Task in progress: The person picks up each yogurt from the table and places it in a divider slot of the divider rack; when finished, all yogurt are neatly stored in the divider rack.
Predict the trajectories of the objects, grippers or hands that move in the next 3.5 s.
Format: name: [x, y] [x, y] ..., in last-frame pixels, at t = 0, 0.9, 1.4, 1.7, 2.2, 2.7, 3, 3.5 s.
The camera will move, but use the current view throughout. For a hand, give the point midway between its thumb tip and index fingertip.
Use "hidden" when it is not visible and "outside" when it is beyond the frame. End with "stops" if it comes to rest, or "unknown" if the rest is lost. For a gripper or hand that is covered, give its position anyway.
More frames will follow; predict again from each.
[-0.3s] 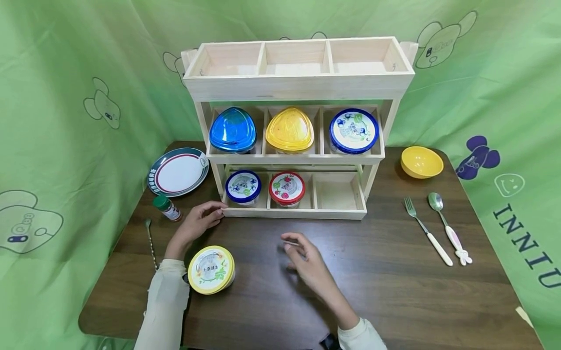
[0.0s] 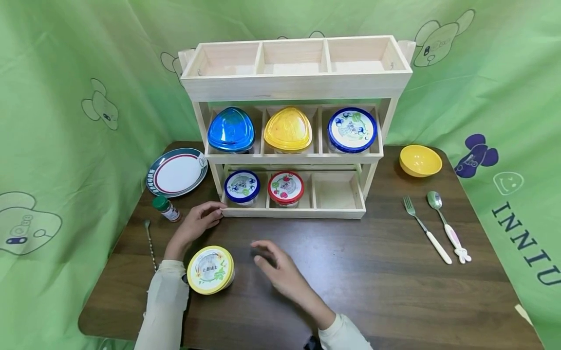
yogurt tub with round yellow-rimmed lid: [210, 270] [214, 275] [256, 272] [289, 270] [349, 238] [336, 211] [338, 193] hidden
right hand: [255, 253] [220, 273] [265, 270] [301, 269] [362, 240] [350, 212] [351, 194] unknown

